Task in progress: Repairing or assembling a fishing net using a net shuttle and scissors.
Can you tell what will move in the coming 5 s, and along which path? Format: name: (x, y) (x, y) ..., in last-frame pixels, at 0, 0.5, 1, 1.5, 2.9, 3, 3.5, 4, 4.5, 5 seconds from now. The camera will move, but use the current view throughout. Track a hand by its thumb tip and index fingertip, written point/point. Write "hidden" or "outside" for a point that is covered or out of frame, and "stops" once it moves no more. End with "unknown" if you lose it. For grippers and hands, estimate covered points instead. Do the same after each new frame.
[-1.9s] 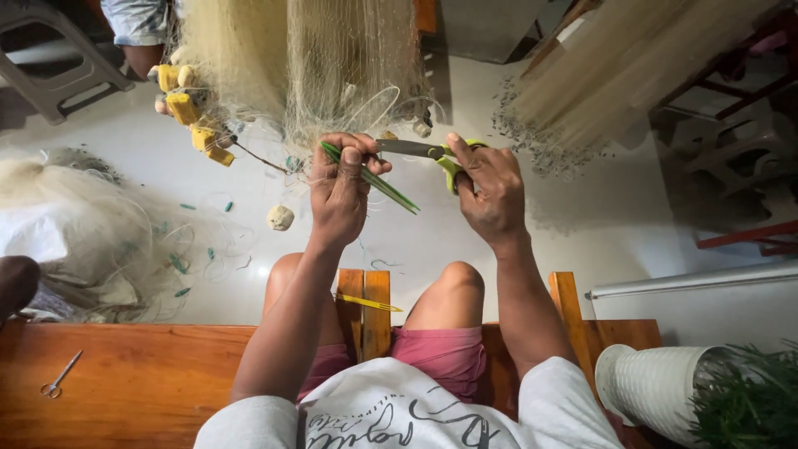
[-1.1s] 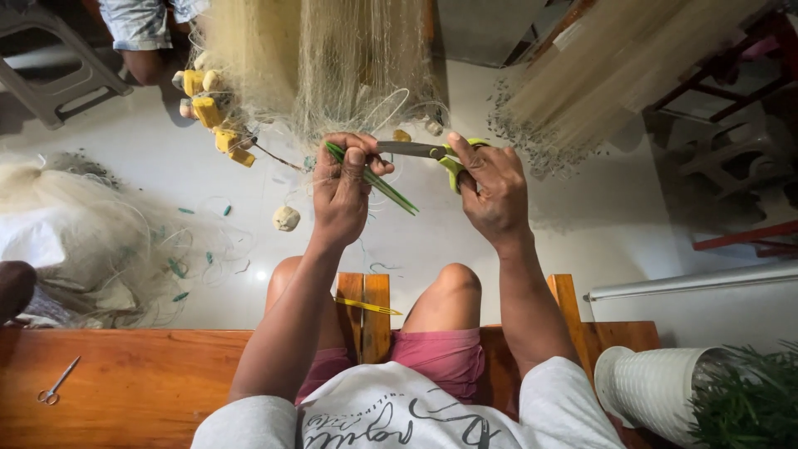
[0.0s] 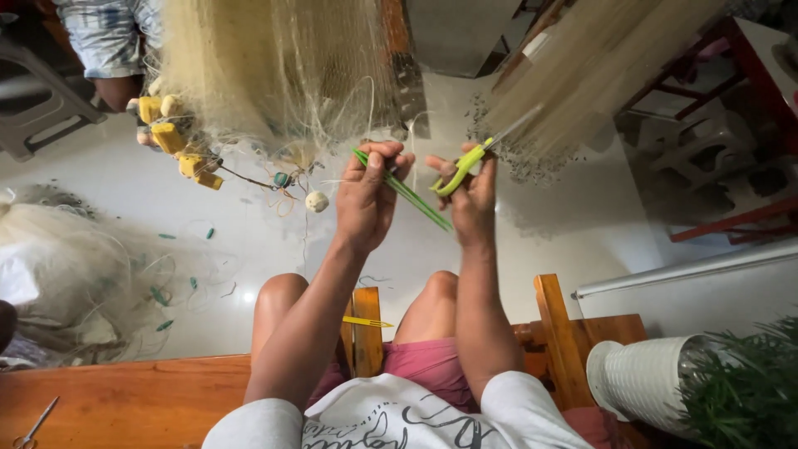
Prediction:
lime-handled scissors: (478, 152) (440, 252) (427, 202) (386, 292) (430, 245) (425, 219) (579, 197) (629, 213) (548, 214) (513, 195)
green net shuttle: (401, 190) (376, 177) (393, 186) (365, 294) (366, 319) stops
beige fishing net with floats: (327, 77) (333, 85) (346, 98) (330, 116) (328, 98) (331, 96) (341, 90) (350, 91) (349, 73) (333, 70)
left hand: (372, 155)/(384, 155) (357, 151)/(372, 143) (374, 161)/(387, 144) (252, 140)/(258, 112) (330, 168)/(348, 152) (343, 168)/(361, 153) (376, 140)/(402, 95) (380, 106)/(403, 93) (345, 85)/(349, 83) (348, 91)/(339, 91)
right hand: (449, 165)/(467, 149) (428, 258)/(445, 234) (406, 215)/(424, 193) (398, 300)/(386, 284) (407, 249)/(416, 247) (411, 223)/(414, 222) (546, 197)/(564, 179) (597, 195)/(615, 197) (514, 203)/(534, 202) (480, 189)/(499, 188)

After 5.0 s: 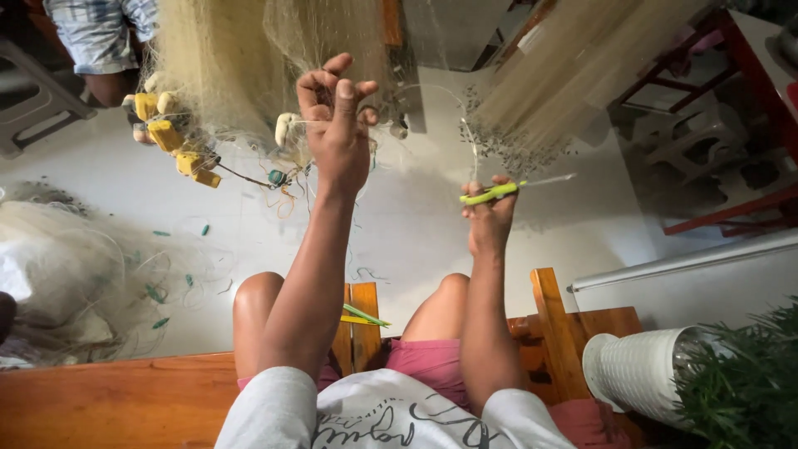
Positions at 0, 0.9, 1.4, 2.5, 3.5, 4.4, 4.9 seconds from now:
lime-handled scissors: (509, 188) (455, 129) (425, 117) (439, 89) (438, 84) (378, 271) (359, 297)
beige fishing net with floats: (327, 62) (314, 68) (314, 67) (308, 65) (303, 65) (333, 100) (336, 84)
left hand: (342, 84)/(332, 83) (333, 79)/(320, 89) (343, 77)/(327, 84) (349, 76)/(331, 85) (347, 73)/(331, 87) (306, 75)/(293, 82) (325, 69)/(309, 77)
right hand: (476, 182)/(495, 182) (448, 149)/(462, 105) (445, 145)/(439, 93) (477, 124)/(452, 61) (476, 113)/(450, 55) (392, 285)/(383, 264) (381, 302)/(363, 285)

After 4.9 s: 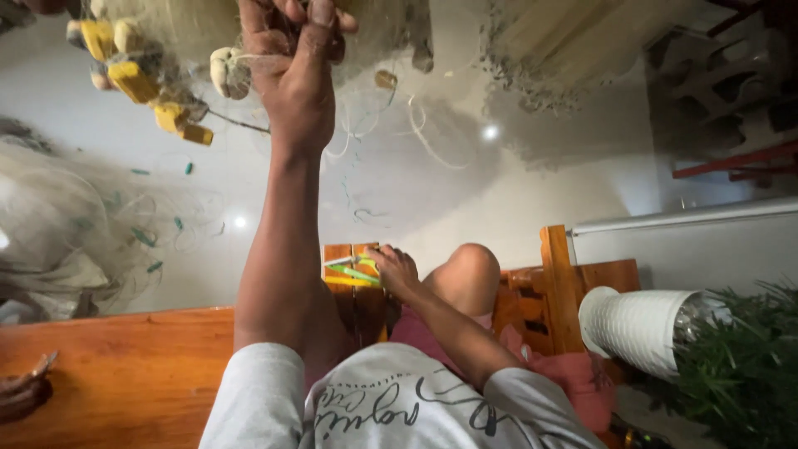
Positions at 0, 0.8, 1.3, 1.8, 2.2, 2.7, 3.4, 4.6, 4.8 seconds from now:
green net shuttle: (355, 273) (351, 270) (346, 278) (341, 279) (346, 265) (493, 164) outside (765, 143) (760, 139)
beige fishing net with floats: (337, 31) outside (292, 22) (306, 69) (310, 77) (321, 52) outside outside outside
left hand: (320, 6)/(296, 19) outside/(203, 9) (240, 9)/(215, 28) (281, 43)/(275, 54) (271, 71)/(230, 84) (262, 3)/(227, 10) (376, 43)/(330, 44) (303, 3)/(262, 27) (305, 7)/(262, 31)
right hand: (385, 265)/(365, 246) (371, 280)/(361, 266) (362, 273)/(366, 278) (360, 284)/(362, 285) (362, 275)/(363, 282) (480, 188)/(481, 182) (433, 3)/outside (742, 148)/(711, 117) (756, 132)/(708, 109)

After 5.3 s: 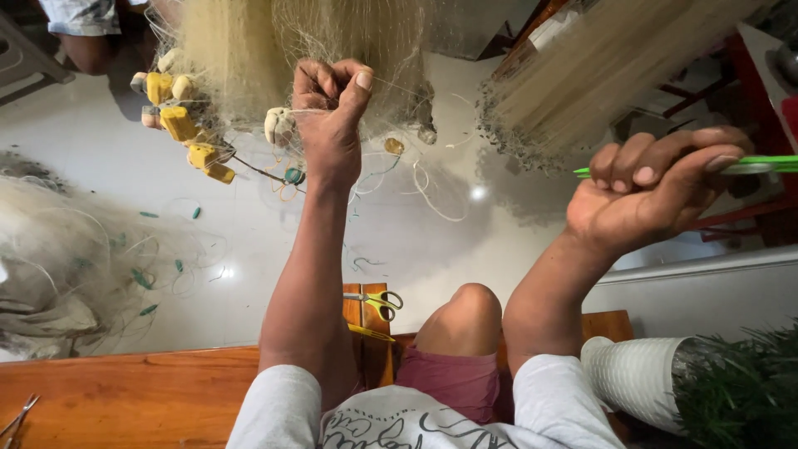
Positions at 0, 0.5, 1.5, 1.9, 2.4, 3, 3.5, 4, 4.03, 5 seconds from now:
green net shuttle: (704, 166) (411, 57) (381, 28) (380, 34) (381, 42) (410, 51) (329, 37) (386, 142) (389, 129) (629, 147)
beige fishing net with floats: (349, 52) (339, 48) (323, 44) (316, 50) (316, 51) (326, 41) (316, 18) (345, 34) (346, 33) (365, 48)
left hand: (364, 77)/(328, 93) (366, 81)/(326, 92) (342, 81)/(324, 91) (344, 84)/(322, 97) (346, 88)/(322, 103) (332, 74)/(301, 89) (362, 66)/(330, 79) (353, 60)/(323, 76) (352, 60)/(323, 76) (377, 74)/(345, 91)
right hand: (721, 155)/(685, 146) (382, 113)/(394, 59) (365, 50)/(378, 72) (356, 59)/(370, 78) (356, 69)/(370, 87) (422, 34)/(419, 30) (369, 38)/(349, 5) (408, 161)/(398, 139) (414, 151)/(405, 127) (553, 149)/(553, 127)

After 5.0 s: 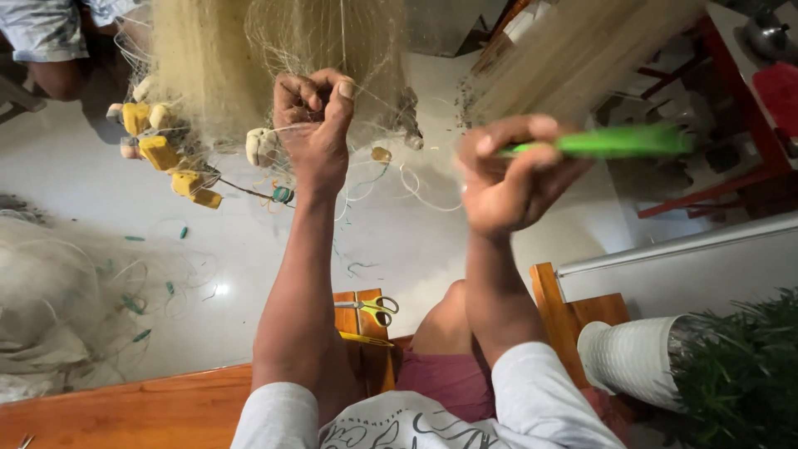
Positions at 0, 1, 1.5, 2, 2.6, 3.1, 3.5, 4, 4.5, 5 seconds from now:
green net shuttle: (596, 143) (475, 171) (405, 99) (360, 85) (434, 66) (516, 158) (428, 216) (378, 71) (369, 86) (415, 154)
beige fishing net with floats: (327, 60) (338, 63) (319, 43) (309, 35) (315, 42) (307, 44) (302, 46) (306, 36) (310, 38) (318, 38)
left hand: (342, 86)/(310, 105) (327, 98)/(303, 108) (303, 107)/(295, 109) (285, 91)/(313, 88) (325, 100)/(319, 102) (357, 91)/(324, 110) (332, 78)/(301, 97) (289, 90)/(307, 99) (277, 85)/(318, 114) (290, 108)/(342, 113)
right hand: (523, 150)/(520, 128) (450, 177)/(447, 201) (424, 100)/(411, 90) (372, 84)/(372, 69) (420, 94)/(427, 82) (467, 178)/(448, 158) (394, 213)/(379, 199) (383, 68)/(387, 56) (367, 80)/(370, 76) (404, 145)/(402, 142)

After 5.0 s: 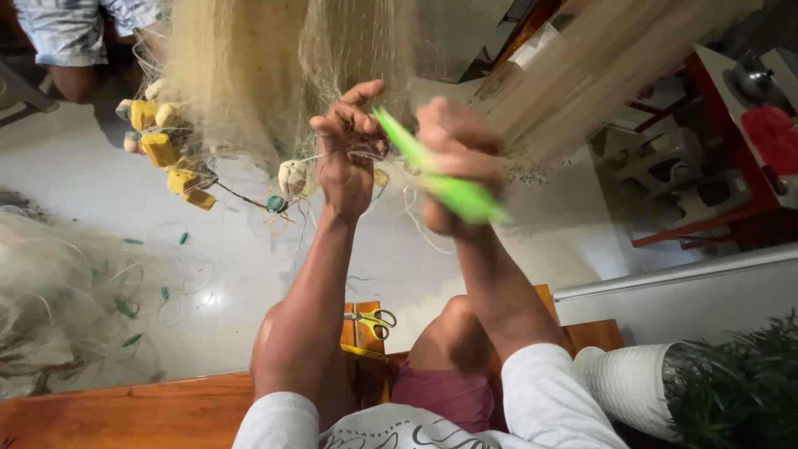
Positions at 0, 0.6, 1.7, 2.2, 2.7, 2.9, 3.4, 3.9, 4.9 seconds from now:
green net shuttle: (436, 171) (496, 203) (406, 96) (396, 57) (679, 192) (643, 288) (404, 106) (402, 69) (397, 226)
beige fishing net with floats: (349, 62) (342, 68) (343, 63) (352, 63) (346, 61) (341, 61) (327, 61) (337, 63) (348, 76)
left hand: (318, 124)/(365, 131) (363, 114)/(348, 122) (346, 110)/(331, 119) (374, 118)/(357, 126) (360, 115)/(337, 125) (380, 105)/(333, 117) (322, 100)/(322, 111) (349, 104)/(331, 121) (347, 120)/(333, 130)
right hand: (427, 162)/(426, 159) (461, 220)/(444, 201) (411, 98)/(407, 89) (393, 69)/(402, 34) (794, 277)/(748, 206) (654, 305)/(637, 271) (406, 106)/(402, 103) (409, 95)/(397, 79) (393, 228)/(381, 211)

